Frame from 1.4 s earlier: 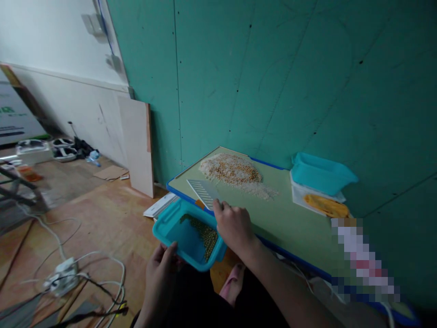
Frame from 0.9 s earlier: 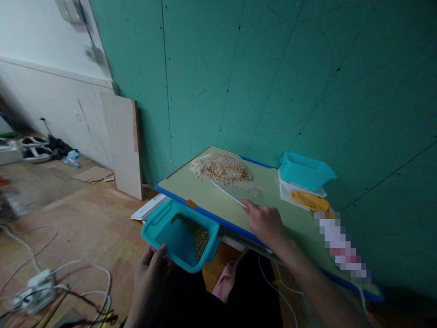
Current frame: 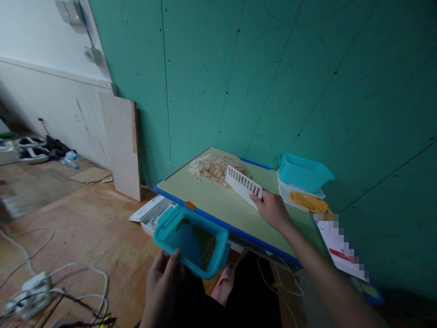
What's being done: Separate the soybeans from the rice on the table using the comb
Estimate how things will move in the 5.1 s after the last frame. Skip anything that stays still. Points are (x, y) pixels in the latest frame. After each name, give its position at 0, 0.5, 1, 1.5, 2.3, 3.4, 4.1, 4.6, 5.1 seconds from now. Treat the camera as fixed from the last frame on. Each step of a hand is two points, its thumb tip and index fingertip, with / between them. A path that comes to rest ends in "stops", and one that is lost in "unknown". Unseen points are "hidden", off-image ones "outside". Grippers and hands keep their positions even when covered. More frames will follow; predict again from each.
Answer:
small teal plastic container: (191, 241) (189, 236) (189, 233) (190, 235) (192, 234) (191, 235) (191, 236) (191, 236) (190, 232)
white slotted plastic comb: (244, 186) (236, 181) (232, 179) (228, 174) (224, 176) (220, 177) (219, 176) (216, 180) (211, 184)
left hand: (180, 249)/(179, 256) (176, 241)/(177, 246) (178, 236)/(178, 243) (179, 243)/(178, 249) (182, 242)/(178, 251) (179, 246)/(178, 253) (180, 245)/(179, 252) (180, 245)/(179, 253) (179, 235)/(178, 239)
right hand: (253, 194)/(255, 200) (245, 188)/(246, 190) (242, 185)/(244, 189) (237, 178)/(237, 180) (232, 181)/(236, 187) (230, 182)/(234, 188) (228, 182)/(232, 188) (226, 185)/(229, 190) (221, 191)/(222, 196)

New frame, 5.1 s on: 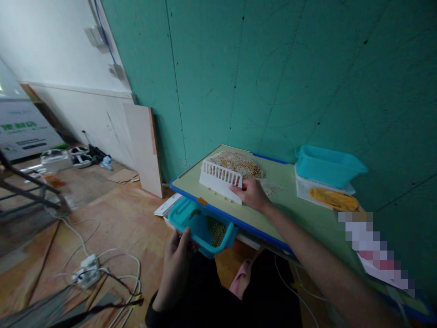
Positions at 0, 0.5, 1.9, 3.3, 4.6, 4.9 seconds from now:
small teal plastic container: (202, 226) (207, 229) (198, 226) (206, 234) stops
white slotted plastic comb: (221, 180) (222, 183) (217, 195) (258, 185) (247, 192) (247, 194)
left hand: (192, 228)/(192, 232) (193, 224)/(194, 231) (185, 223)/(184, 231) (194, 239)/(196, 247) stops
right hand: (230, 187)/(233, 192) (233, 191)/(235, 198) (231, 203)/(227, 202) (269, 192)/(271, 197) (259, 199)/(258, 203) (260, 201)/(257, 204)

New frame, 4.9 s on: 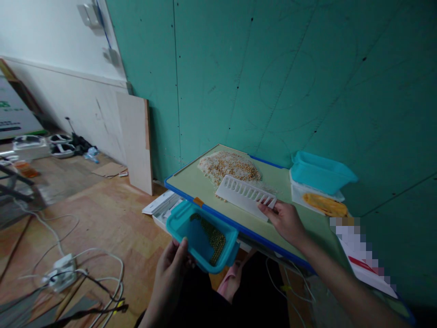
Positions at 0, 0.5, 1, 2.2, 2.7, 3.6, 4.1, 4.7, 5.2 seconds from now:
small teal plastic container: (202, 237) (203, 235) (202, 234) (202, 237) (202, 237) (193, 229) (193, 227) (195, 229) (194, 231)
white slotted plastic comb: (246, 197) (239, 196) (230, 209) (238, 184) (239, 186) (227, 187) (221, 193) (237, 178) (239, 178)
left hand: (187, 241)/(189, 247) (189, 239)/(189, 248) (188, 234)/(188, 243) (186, 241)/(188, 247) (187, 241)/(187, 250) (180, 230)/(180, 239) (180, 230)/(181, 236) (181, 231)/(180, 241) (179, 236)/(181, 243)
right hand: (259, 205)/(256, 207) (252, 205)/(250, 208) (246, 218)/(242, 220) (248, 190)/(248, 194) (249, 192)/(249, 198) (237, 192)/(237, 197) (233, 199)/(232, 204) (247, 188)/(247, 190) (248, 184)/(249, 188)

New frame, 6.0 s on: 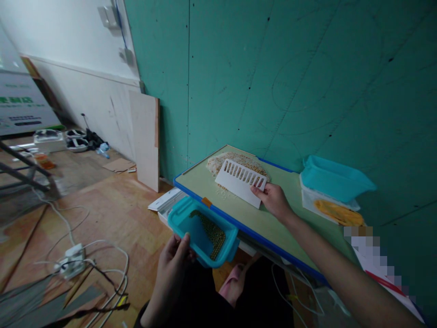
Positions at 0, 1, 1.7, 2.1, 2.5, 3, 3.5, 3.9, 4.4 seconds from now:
white slotted plastic comb: (240, 182) (233, 180) (228, 186) (224, 198) (216, 203) (206, 199) (241, 194) (267, 192) (255, 181)
left hand: (189, 236)/(189, 245) (188, 224)/(186, 232) (187, 225)/(188, 231) (188, 226)/(187, 235) (189, 228)/(189, 234) (189, 235)/(187, 239) (197, 242)/(193, 242) (197, 243)/(196, 243) (202, 241)/(199, 248)
right hand: (250, 188)/(250, 191) (243, 187)/(242, 189) (239, 191)/(238, 195) (237, 206)/(234, 211) (233, 217)/(228, 214) (227, 216)/(220, 209) (263, 216)/(256, 211) (281, 208)/(278, 210) (264, 190)/(266, 197)

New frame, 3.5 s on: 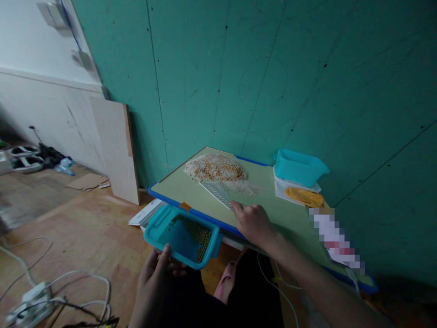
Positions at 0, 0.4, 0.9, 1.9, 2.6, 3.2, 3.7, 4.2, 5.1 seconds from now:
white slotted plastic comb: (217, 193) (242, 188) (230, 179) hidden (199, 169) (200, 169) (197, 170) (196, 170) (191, 174)
left hand: (174, 248)/(172, 250) (174, 249)/(175, 250) (178, 247)/(177, 254) (170, 233)/(170, 240) (167, 235)/(168, 243) stops
right hand: (239, 211)/(232, 207) (254, 201)/(253, 203) (238, 187)/(242, 193) unknown

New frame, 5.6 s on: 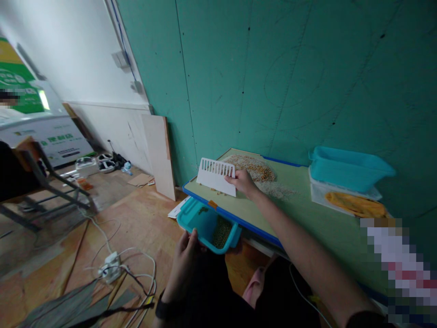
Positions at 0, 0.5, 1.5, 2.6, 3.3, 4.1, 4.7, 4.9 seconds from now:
small teal plastic container: (208, 226) (208, 226) (205, 225) (197, 222) (186, 216) (205, 230) (207, 234) (207, 234)
white slotted plastic comb: (216, 176) (218, 177) (238, 190) (231, 185) (212, 179) (199, 195) (231, 195) (236, 196)
left hand: (198, 231)/(200, 235) (197, 230)/(200, 232) (196, 226)/(198, 231) (185, 219)/(188, 225) (173, 213)/(176, 218) (193, 227)/(194, 233) (194, 237)/(196, 245) (196, 237)/(196, 244)
right hand: (225, 179)/(225, 181) (227, 182)/(227, 184) (247, 194)/(251, 202) (238, 191)/(241, 198) (219, 183)/(221, 187) (218, 208)/(212, 202) (249, 212)/(242, 206) (258, 215)/(249, 208)

